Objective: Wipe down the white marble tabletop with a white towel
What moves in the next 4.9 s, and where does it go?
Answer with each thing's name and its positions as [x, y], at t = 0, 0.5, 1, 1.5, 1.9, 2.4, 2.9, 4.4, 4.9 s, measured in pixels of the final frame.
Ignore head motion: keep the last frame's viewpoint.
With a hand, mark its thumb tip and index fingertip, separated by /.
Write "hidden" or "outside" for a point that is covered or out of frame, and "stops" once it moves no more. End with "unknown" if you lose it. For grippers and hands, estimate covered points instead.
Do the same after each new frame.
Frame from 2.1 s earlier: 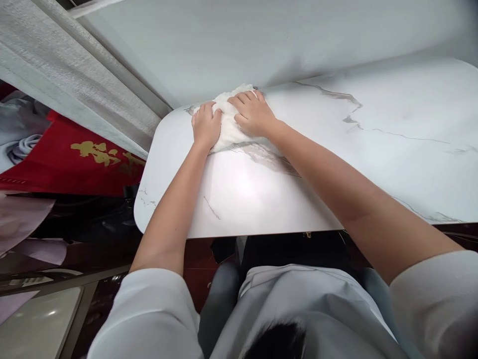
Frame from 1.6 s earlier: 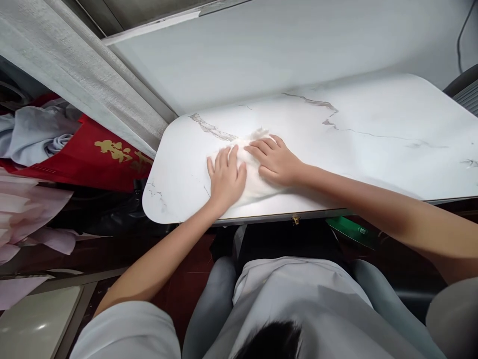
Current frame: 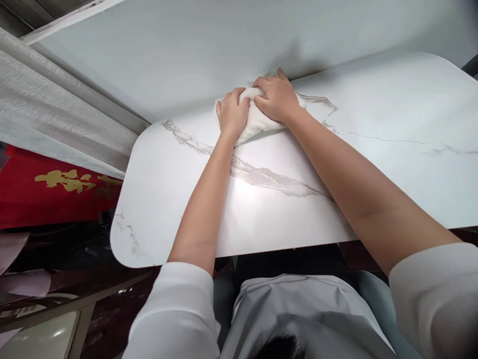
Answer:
white towel: [254, 112] [254, 109] [273, 137] [310, 200] [314, 176] [293, 112] [290, 99] [366, 205] [357, 160]
left hand: [243, 101]/[249, 92] [245, 99]/[247, 90] [261, 131]/[265, 116] [302, 194]/[301, 168] [304, 169]/[304, 147] [287, 104]/[289, 91] [283, 86]/[287, 78] [362, 201]/[353, 170] [354, 155]/[356, 132]
right hand: [244, 89]/[249, 89] [250, 88]/[255, 90] [275, 125]/[267, 117] [319, 196]/[304, 170] [316, 166]/[302, 148] [297, 104]/[293, 93] [295, 82]/[292, 76] [376, 203]/[359, 171] [368, 151]/[352, 131]

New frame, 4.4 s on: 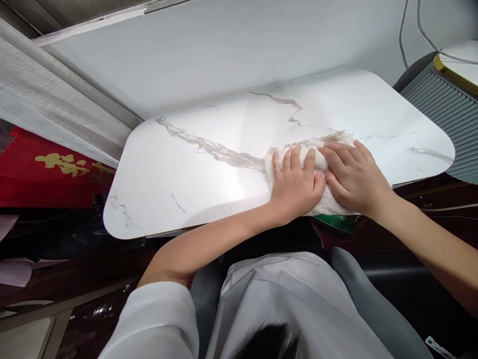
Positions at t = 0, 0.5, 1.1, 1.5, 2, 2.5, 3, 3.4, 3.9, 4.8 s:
white towel: [320, 176] [316, 146] [303, 106] [297, 97] [296, 92] [301, 102] [329, 146] [349, 163] [362, 150] [355, 88]
left hand: [316, 173]/[311, 151] [312, 141]/[313, 124] [300, 102]/[305, 88] [296, 88]/[301, 81] [293, 83]/[297, 75] [297, 96]/[295, 86] [328, 139]/[324, 123] [346, 155]/[342, 135] [360, 147]/[362, 131] [347, 82]/[348, 70]
right hand: [324, 172]/[313, 150] [321, 138]/[311, 124] [308, 101]/[303, 92] [301, 89]/[300, 80] [300, 79]/[297, 75] [307, 96]/[301, 87] [338, 138]/[327, 124] [358, 156]/[346, 138] [369, 145]/[352, 123] [364, 79]/[359, 68]

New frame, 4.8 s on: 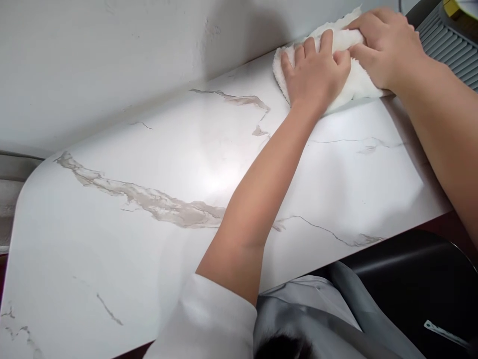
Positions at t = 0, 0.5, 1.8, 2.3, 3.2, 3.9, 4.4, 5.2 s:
white towel: [342, 64] [339, 54] [389, 99] [420, 191] [301, 114] [271, 74] [265, 83] [298, 182]
left hand: [331, 56]/[330, 35] [326, 43]/[327, 21] [382, 95]/[377, 71] [419, 196]/[410, 155] [304, 104]/[301, 80] [265, 66]/[268, 48] [259, 76]/[263, 55] [288, 175]/[285, 146]
right hand: [353, 49]/[344, 29] [346, 28]/[344, 17] [404, 84]/[392, 61] [442, 202]/[453, 149] [312, 107]/[297, 83] [273, 57]/[271, 49] [265, 71]/[264, 51] [307, 182]/[298, 146]

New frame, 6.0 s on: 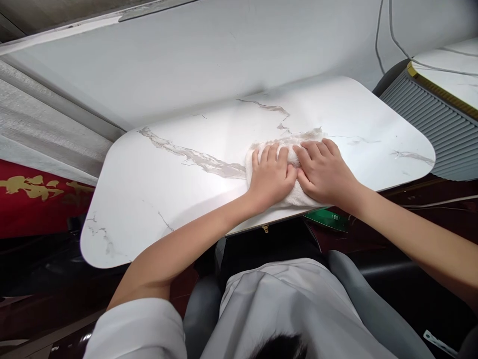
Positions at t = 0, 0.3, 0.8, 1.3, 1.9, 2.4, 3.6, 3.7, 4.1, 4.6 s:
white towel: [291, 172] [278, 146] [267, 117] [259, 110] [254, 107] [260, 130] [258, 175] [252, 167] [240, 144] [233, 123]
left hand: [287, 165]/[289, 152] [272, 137]/[277, 127] [262, 110]/[267, 104] [257, 98]/[264, 93] [249, 96]/[255, 92] [253, 121]/[257, 115] [248, 166]/[253, 152] [243, 159]/[247, 145] [235, 133]/[239, 126] [227, 117]/[233, 110]
right hand: [297, 167]/[291, 152] [280, 138]/[274, 126] [269, 107]/[266, 103] [262, 98]/[258, 93] [259, 96]/[257, 92] [262, 122]/[260, 118] [258, 166]/[254, 156] [252, 155]/[247, 148] [240, 129]/[237, 126] [231, 113]/[232, 111]

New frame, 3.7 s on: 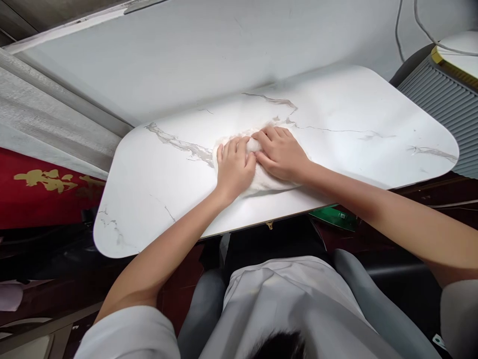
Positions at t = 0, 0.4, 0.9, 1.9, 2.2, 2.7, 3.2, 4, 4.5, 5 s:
white towel: [257, 163] [245, 139] [239, 118] [234, 108] [235, 116] [246, 155] [257, 192] [237, 177] [214, 133] [212, 119]
left hand: [248, 154]/[253, 140] [240, 128]/[244, 120] [232, 111]/[239, 104] [226, 100]/[233, 94] [228, 110]/[234, 102] [236, 144]/[241, 135] [246, 185]/[250, 172] [224, 168]/[230, 156] [203, 127]/[208, 122] [201, 112]/[204, 106]
right hand: [257, 150]/[252, 143] [246, 124]/[242, 121] [236, 107]/[237, 105] [232, 97]/[232, 94] [235, 106]/[237, 103] [249, 146]/[247, 139] [258, 179]/[257, 176] [230, 162]/[226, 159] [208, 120]/[210, 121] [207, 103]/[211, 103]

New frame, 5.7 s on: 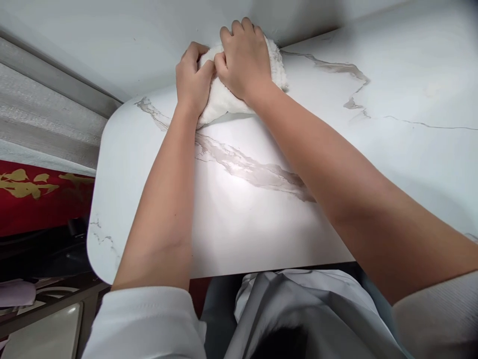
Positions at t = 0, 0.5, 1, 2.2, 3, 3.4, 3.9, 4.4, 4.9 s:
white towel: [228, 82] [226, 97] [231, 170] [203, 162] [204, 108] [204, 95] [204, 86] [198, 110] [161, 177]
left hand: [206, 65]/[210, 59] [209, 88]/[212, 72] [221, 152]/[224, 139] [188, 140]/[190, 135] [187, 97]/[189, 87] [187, 84]/[185, 77] [180, 69]/[179, 70] [175, 102]/[179, 88] [139, 161]/[142, 147]
right hand: [222, 49]/[228, 52] [222, 80]/[231, 73] [229, 159]/[227, 138] [194, 136]/[198, 128] [204, 83]/[204, 83] [201, 67]/[205, 67] [203, 56]/[206, 57] [188, 100]/[193, 88] [151, 173]/[153, 148]

